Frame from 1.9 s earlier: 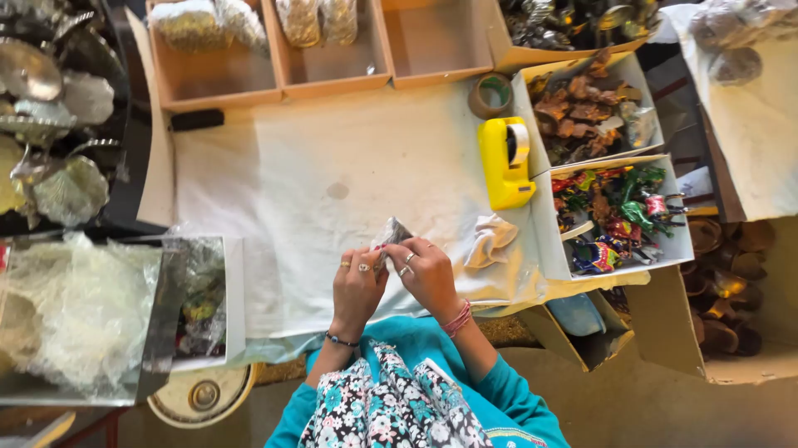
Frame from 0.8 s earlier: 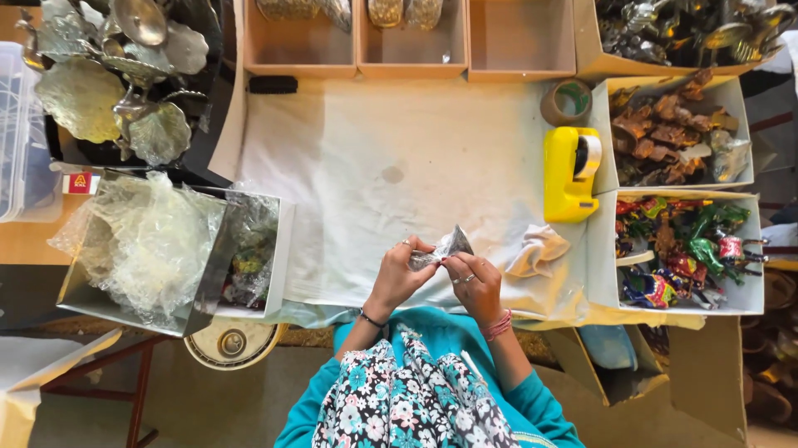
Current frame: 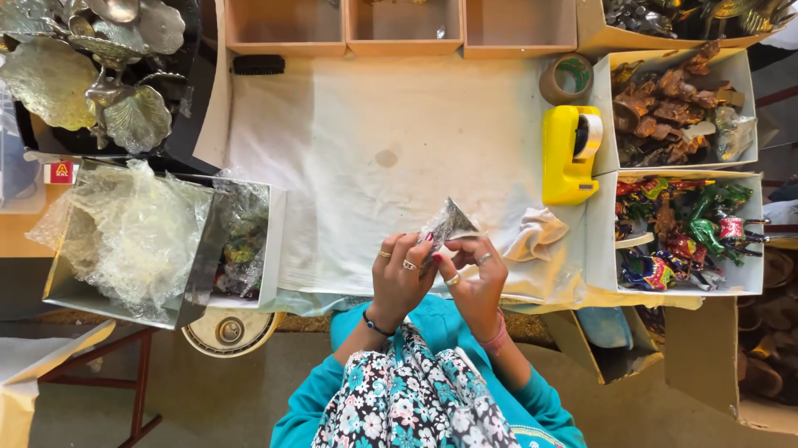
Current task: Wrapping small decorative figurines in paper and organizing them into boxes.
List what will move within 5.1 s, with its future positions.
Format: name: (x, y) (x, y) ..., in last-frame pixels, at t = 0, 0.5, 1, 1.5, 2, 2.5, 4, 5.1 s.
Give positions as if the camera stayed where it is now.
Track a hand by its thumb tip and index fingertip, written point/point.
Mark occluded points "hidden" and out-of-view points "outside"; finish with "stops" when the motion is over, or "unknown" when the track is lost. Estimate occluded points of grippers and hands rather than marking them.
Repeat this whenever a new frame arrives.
silver figurine in clear plastic wrap: (445, 228) (435, 183) (429, 169) (390, 171) (427, 176) (421, 166) (428, 182) (425, 183)
left hand: (434, 255)/(427, 240) (425, 206)/(429, 191) (423, 192)/(415, 180) (395, 187)/(384, 185) (425, 200)/(418, 185) (414, 187)/(411, 160) (417, 183)/(424, 177) (428, 197)/(420, 175)
right hand: (439, 253)/(451, 246) (445, 198)/(439, 196) (445, 190)/(443, 185) (518, 184)/(512, 185) (439, 190)/(435, 191) (432, 180)/(425, 182) (436, 191)/(431, 191) (435, 196)/(436, 190)

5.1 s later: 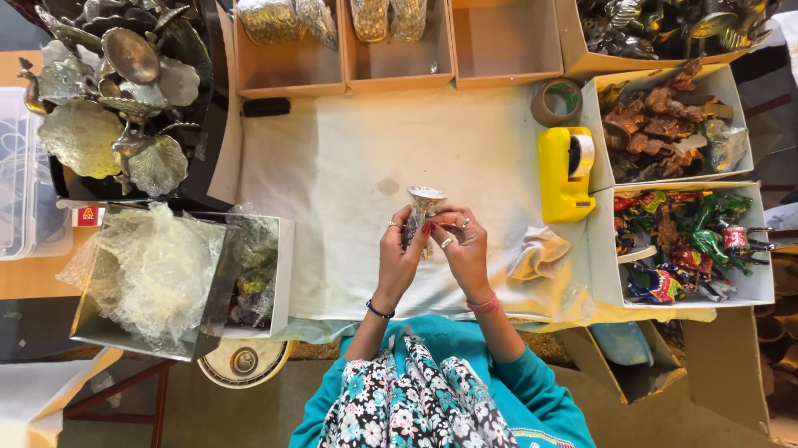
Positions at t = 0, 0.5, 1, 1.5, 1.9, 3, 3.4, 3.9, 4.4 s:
silver figurine in clear plastic wrap: (421, 214) (428, 233) (439, 220) (438, 219) (432, 226) (436, 229) (437, 229) (430, 250) (430, 238)
left hand: (425, 227)/(417, 207) (417, 233)/(407, 203) (421, 231)/(436, 233) (409, 221)/(428, 229) (411, 224)/(414, 225) (419, 228)/(418, 233) (421, 231)/(432, 227) (418, 244)/(432, 242) (419, 238)/(435, 230)
right hand: (432, 226)/(432, 220) (438, 239)/(420, 213) (441, 218)/(439, 211) (442, 218)/(435, 207) (438, 227)/(433, 215) (442, 226)/(431, 205) (449, 225)/(428, 199) (448, 246)/(420, 224) (452, 229)/(416, 213)

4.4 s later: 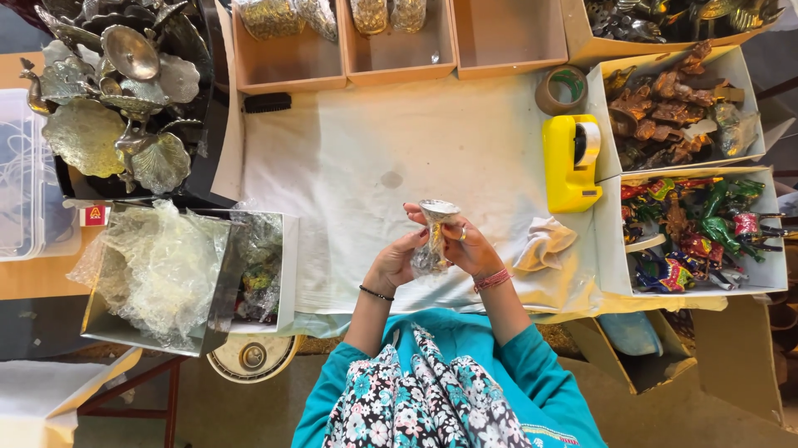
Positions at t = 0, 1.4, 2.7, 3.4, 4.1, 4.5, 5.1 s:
silver figurine in clear plastic wrap: (433, 234) (429, 228) (419, 212) (424, 211) stops
small strip of clear tape: hidden hidden hidden hidden hidden (599, 181) (588, 202)
left hand: (422, 234)/(439, 226) (402, 227)/(398, 227) (419, 208)/(419, 199) (415, 202)/(414, 199) stops
right hand: (455, 226)/(419, 210) (438, 219)/(433, 214) (428, 228)/(429, 204) (462, 209)/(463, 202) (594, 183)/(599, 188) (603, 189)/(603, 189) (592, 204)/(603, 202)

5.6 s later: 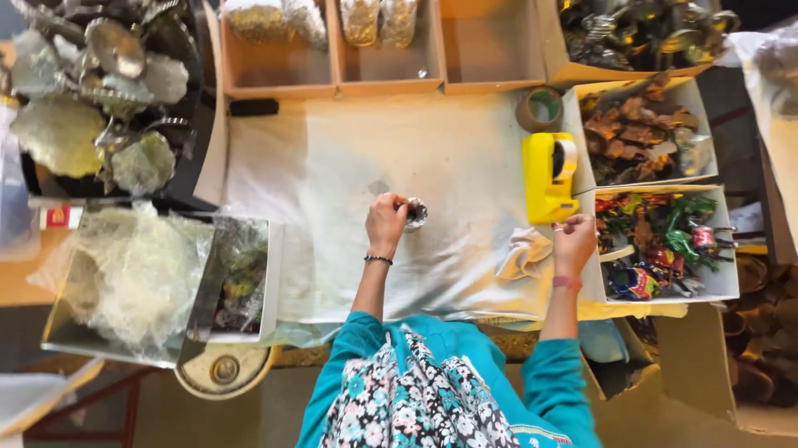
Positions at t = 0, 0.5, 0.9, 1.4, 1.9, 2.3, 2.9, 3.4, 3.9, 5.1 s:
silver figurine in clear plastic wrap: (414, 213) (411, 214) (413, 214) (414, 213) (416, 214) (413, 213) (410, 211) (413, 212) (415, 216) (445, 190)
small strip of clear tape: (557, 224) (418, 202) (412, 201) (412, 201) (410, 205) hidden hidden hidden hidden hidden
left hand: (404, 203)/(402, 202) (404, 205)/(403, 203) (405, 205)/(403, 203) (405, 204)/(404, 202) (412, 207)/(406, 203) (403, 209)/(405, 200) (400, 207)/(404, 199) (408, 205)/(404, 202) (405, 204)/(406, 203) (418, 217)/(405, 182)
right hand: (553, 223)/(567, 219) (423, 206)/(420, 189) (423, 202)/(419, 191) (424, 206)/(422, 198) (423, 209)/(418, 193) (424, 210)/(422, 193) (410, 206)/(403, 195) (412, 206)/(417, 196) (416, 210)/(418, 202) (440, 204)/(443, 196)

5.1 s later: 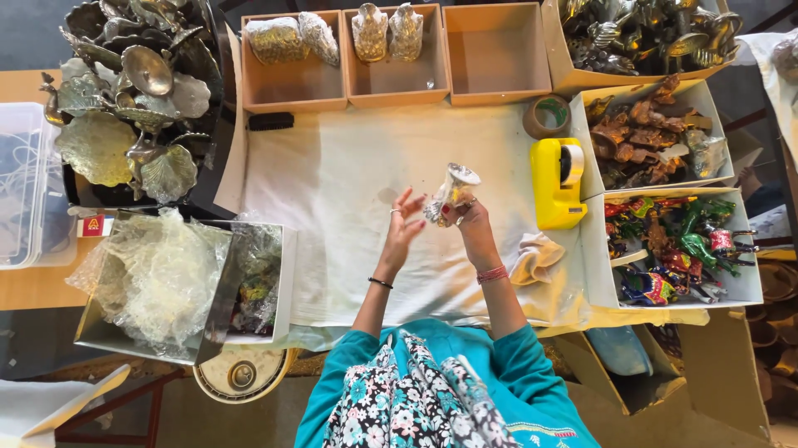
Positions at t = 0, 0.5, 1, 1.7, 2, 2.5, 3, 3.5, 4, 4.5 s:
silver figurine in clear plastic wrap: (449, 195) (437, 199) (430, 206) (426, 201) (422, 205) (424, 200) (437, 214) (435, 200) (432, 202) (427, 179)
left hand: (422, 221)/(410, 187) (422, 212)/(428, 199) (415, 211)/(437, 215) (408, 209)/(426, 213) (404, 210)/(427, 212) (395, 203)/(403, 192) (426, 230)/(436, 227) (410, 213)/(411, 199) (406, 200)/(432, 217) (429, 193)/(402, 176)
right hand: (444, 209)/(447, 201) (437, 208)/(437, 201) (445, 208)/(443, 196) (431, 201)/(430, 193) (443, 195)/(431, 190) (434, 202)/(429, 190) (430, 214)/(422, 207) (440, 192)/(431, 192) (432, 197)/(425, 198) (430, 168)/(418, 174)

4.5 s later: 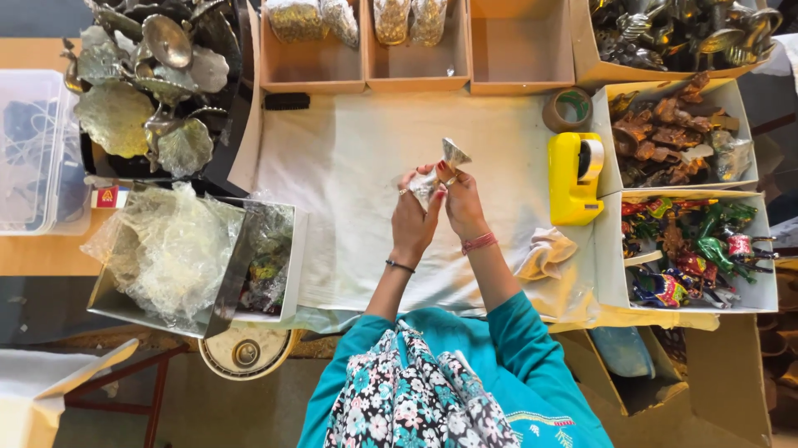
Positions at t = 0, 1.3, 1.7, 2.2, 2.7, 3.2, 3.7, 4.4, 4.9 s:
left hand: (439, 190)/(413, 171) (416, 180)/(436, 208) (421, 185)/(432, 189) (418, 182)/(446, 211) (413, 188)/(437, 207) (398, 189)/(400, 185) (435, 188)/(424, 174) (421, 187)/(409, 165) (442, 204)/(433, 178)
right hand: (442, 164)/(429, 169) (432, 188)/(426, 184) (445, 168)/(434, 171) (450, 183)/(436, 184) (432, 184)/(422, 183) (431, 180)/(426, 171) (427, 187)/(431, 170) (451, 180)/(446, 165) (472, 177)/(458, 162)

